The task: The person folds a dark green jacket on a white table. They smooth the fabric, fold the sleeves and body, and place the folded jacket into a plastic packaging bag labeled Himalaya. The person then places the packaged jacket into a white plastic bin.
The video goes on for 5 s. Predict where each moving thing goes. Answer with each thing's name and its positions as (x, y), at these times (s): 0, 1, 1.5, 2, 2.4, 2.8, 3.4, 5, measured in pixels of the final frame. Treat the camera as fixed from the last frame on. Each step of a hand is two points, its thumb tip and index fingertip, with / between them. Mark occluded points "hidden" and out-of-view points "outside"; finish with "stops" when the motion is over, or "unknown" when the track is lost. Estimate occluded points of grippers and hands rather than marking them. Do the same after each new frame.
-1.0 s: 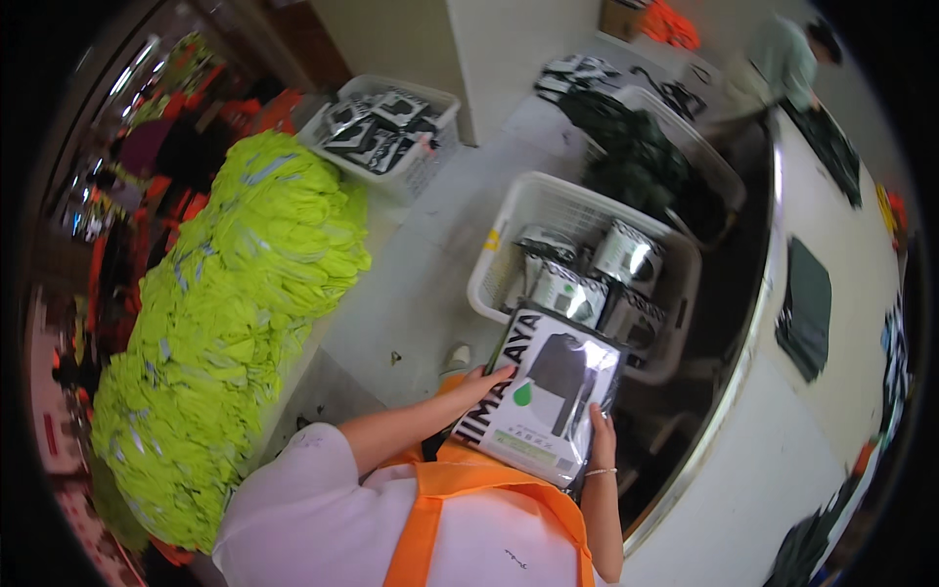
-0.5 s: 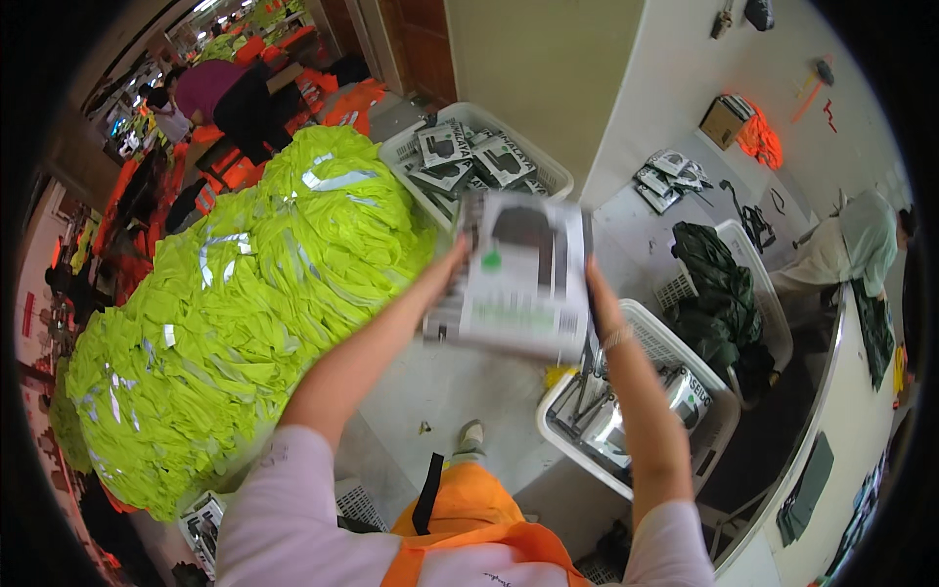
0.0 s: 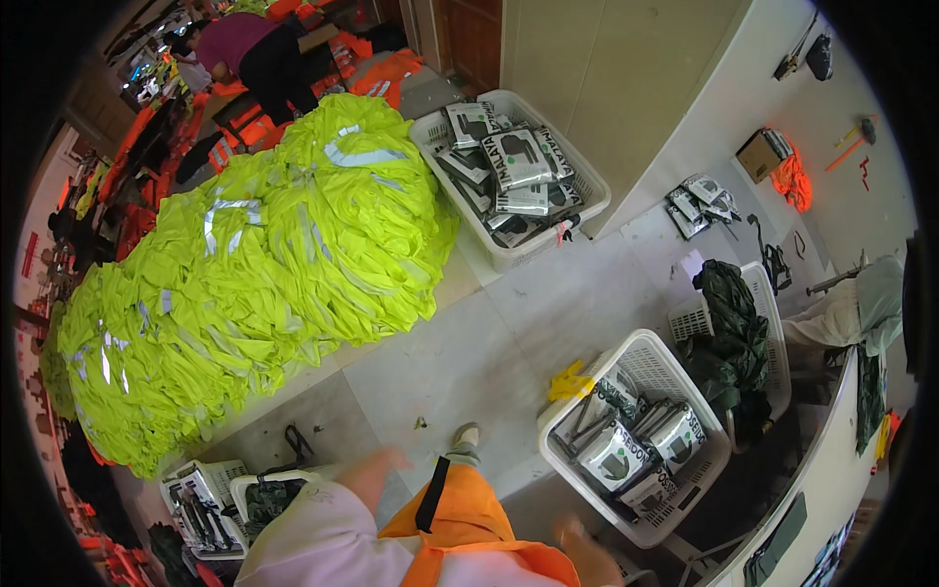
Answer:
left hand: (408, 462)/(399, 453) (528, 489)/(529, 477) outside outside outside outside outside unknown
right hand: (551, 483)/(552, 483) outside (341, 556)/(337, 550) outside outside outside unknown

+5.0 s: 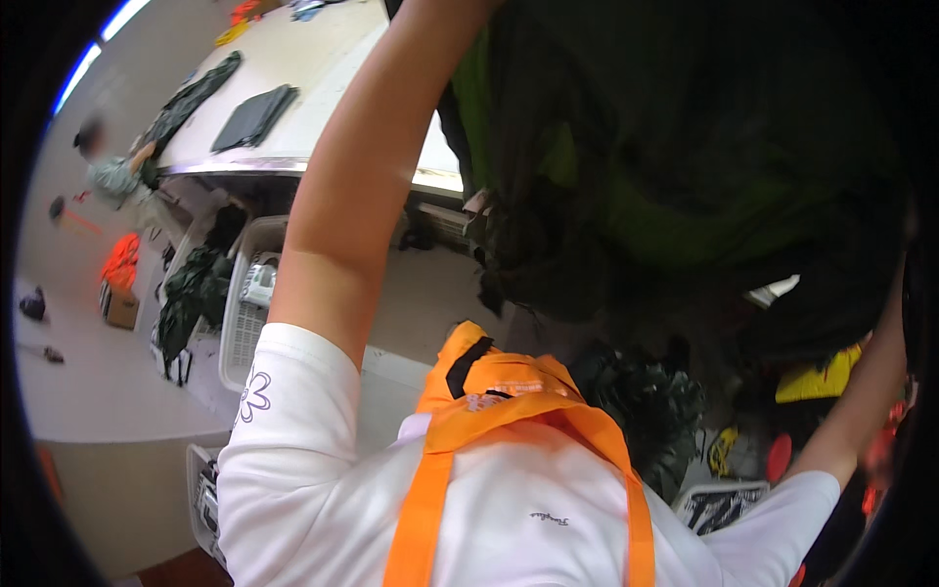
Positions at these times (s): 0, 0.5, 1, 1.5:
dark green jacket: (668, 161) (536, 100) (496, 88) (482, 103)

